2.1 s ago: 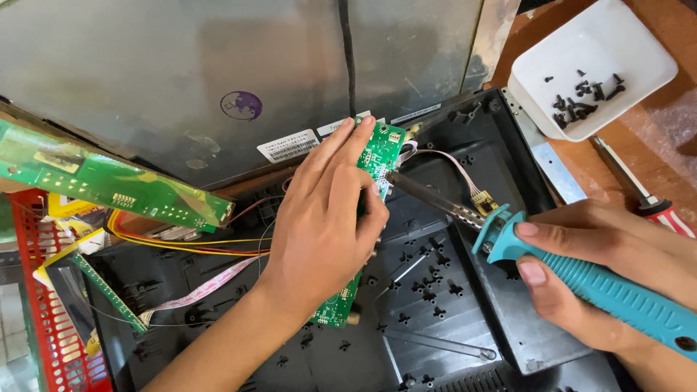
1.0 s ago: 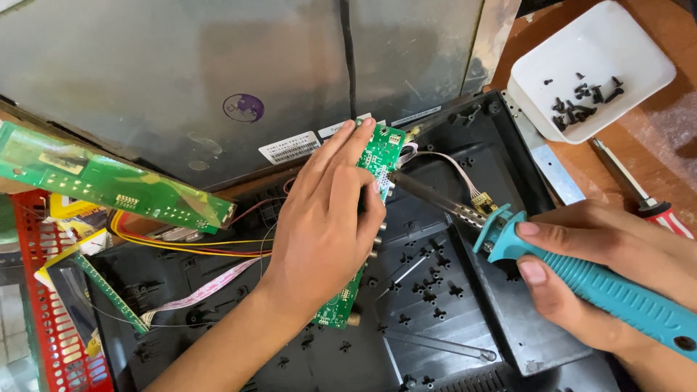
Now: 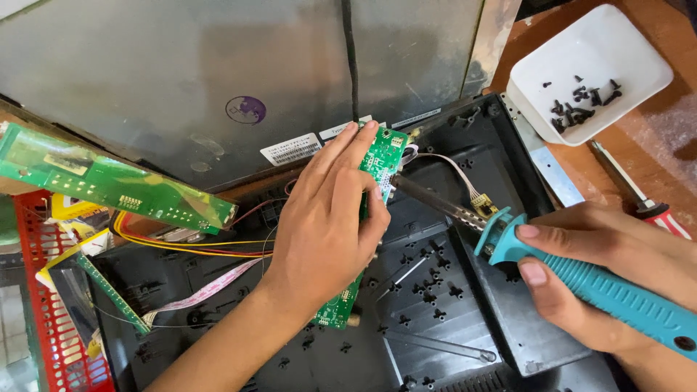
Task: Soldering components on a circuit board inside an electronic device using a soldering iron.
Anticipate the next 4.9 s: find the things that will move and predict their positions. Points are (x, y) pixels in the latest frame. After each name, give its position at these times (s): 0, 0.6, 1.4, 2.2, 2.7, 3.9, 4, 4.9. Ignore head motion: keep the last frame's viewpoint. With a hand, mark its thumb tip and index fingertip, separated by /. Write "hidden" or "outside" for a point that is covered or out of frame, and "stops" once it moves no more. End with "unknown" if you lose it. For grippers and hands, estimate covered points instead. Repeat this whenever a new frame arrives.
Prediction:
teal-handled soldering iron: (533, 250) (532, 252) (532, 255) (532, 260) (533, 266) (533, 278) (532, 281) (531, 284)
left hand: (374, 185)/(369, 196) (371, 184)/(367, 196) (373, 188)/(368, 201) (366, 200)/(368, 205) (367, 202)/(368, 206) (361, 212)/(358, 216) (359, 209)/(358, 214) (355, 211)/(352, 218)
right hand: (524, 257)/(521, 229) (523, 256)/(523, 231) (523, 262)/(522, 235) (525, 266)/(518, 239) (527, 270)/(518, 243) (526, 278)/(516, 252) (525, 284)/(513, 258) (522, 287)/(509, 258)

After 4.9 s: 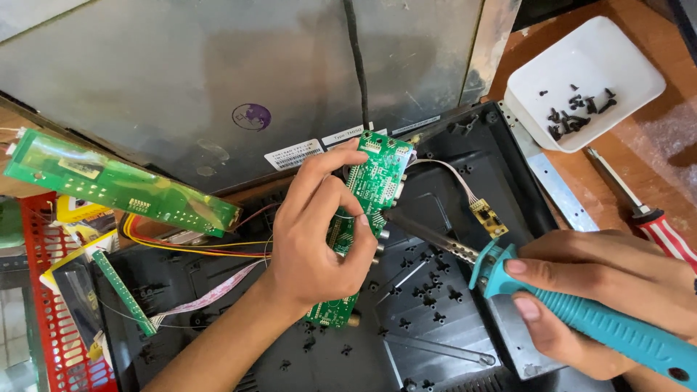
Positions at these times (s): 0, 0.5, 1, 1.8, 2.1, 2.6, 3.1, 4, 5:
teal-handled soldering iron: (527, 286) (520, 281) (518, 274) stops
thin solder wire: (266, 250) (207, 318) (261, 247) stops
left hand: (357, 215)/(354, 222) (368, 208)/(366, 212) (362, 223)/(360, 230) (357, 214)/(353, 226) (358, 212)/(354, 227) (357, 208)/(350, 228) (357, 210)/(350, 233) stops
right hand: (519, 290)/(507, 261) (510, 276)/(500, 257) (512, 276)/(508, 253) (524, 282)/(511, 252) (523, 282)/(511, 252) (519, 282)/(510, 252) (514, 281)/(508, 251) stops

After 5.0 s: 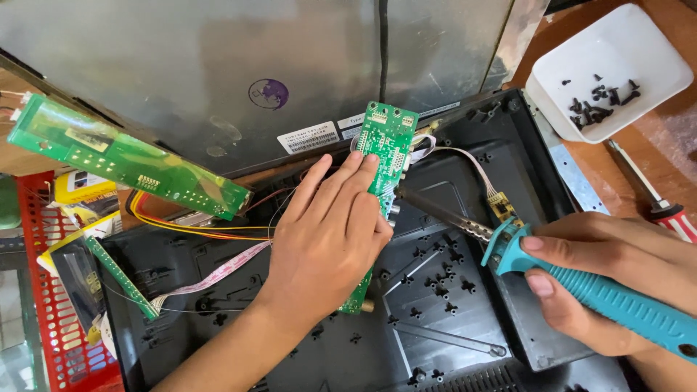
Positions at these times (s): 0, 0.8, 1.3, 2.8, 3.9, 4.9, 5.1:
teal-handled soldering iron: (536, 264) (536, 266) (545, 268) (538, 275) (533, 279) stops
thin solder wire: (269, 226) (207, 312) (208, 313) (209, 313) (196, 313) (178, 312) (169, 311)
left hand: (369, 199)/(363, 222) (371, 196)/(365, 219) (375, 201)/(368, 214) (374, 203)/(367, 216) (365, 215)/(361, 217) (364, 213)/(357, 213) (358, 213)/(359, 209)
right hand: (530, 271)/(524, 240) (530, 270)/(523, 242) (543, 273)/(535, 245) (532, 276)/(521, 253) (528, 278)/(516, 257) stops

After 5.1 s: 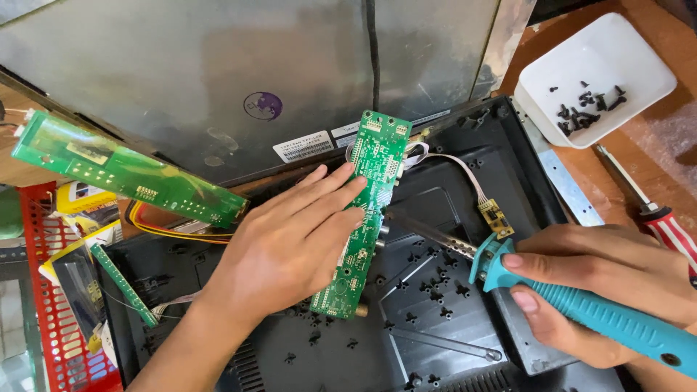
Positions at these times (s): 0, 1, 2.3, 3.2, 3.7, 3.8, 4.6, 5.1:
teal-handled soldering iron: (523, 280) (520, 278) (521, 277) (549, 200) (532, 210) (532, 212) (528, 238) (526, 239)
green circuit board with ports: (363, 216) (362, 215) (359, 214) (360, 217) (357, 213) (359, 210) (356, 203) (356, 203)
thin solder wire: (170, 317) (163, 315) (125, 308) (227, 275) (273, 261) (274, 257) (270, 249) (268, 252)
left hand: (355, 219)/(356, 215) (348, 222)/(356, 216) (337, 213)/(342, 207) (352, 196)/(355, 193) (367, 148)/(372, 142) (365, 146)/(368, 144) (354, 139)/(360, 144) (354, 144)/(355, 142)
right hand: (518, 281)/(508, 258) (518, 284)/(507, 256) (520, 282)/(511, 253) (560, 203)/(555, 171) (529, 212)/(527, 192) (535, 214)/(533, 190) (541, 256)/(527, 201) (543, 258)/(526, 195)

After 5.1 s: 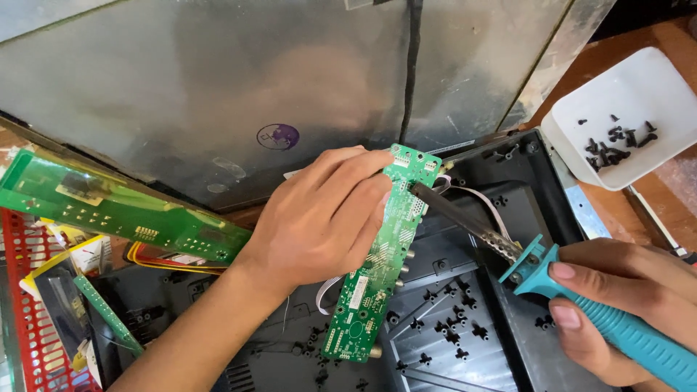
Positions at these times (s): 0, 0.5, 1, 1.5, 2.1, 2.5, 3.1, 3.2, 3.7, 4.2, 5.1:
teal-handled soldering iron: (552, 287) (554, 289) (552, 293) (551, 295) (544, 288) (542, 288) (538, 288) (538, 288) (538, 291) (538, 293) (533, 288)
left hand: (383, 191)/(382, 186) (381, 187)/(383, 190) (383, 189)/(383, 191) (380, 196)/(384, 194) (381, 189)/(382, 184) (375, 185)/(375, 186) (376, 186)/(376, 188) (377, 188)/(377, 189) (375, 190)/(375, 191) (375, 190)/(368, 199) (316, 186)/(365, 164)
right hand: (569, 308)/(555, 242) (568, 313)/(557, 252) (566, 312)/(553, 257) (563, 318)/(551, 259) (556, 310)/(549, 256) (550, 309)/(543, 260) (547, 313)/(539, 262) (548, 315)/(539, 263) (545, 315)/(539, 266) (546, 315)/(541, 267) (537, 309)/(535, 264)

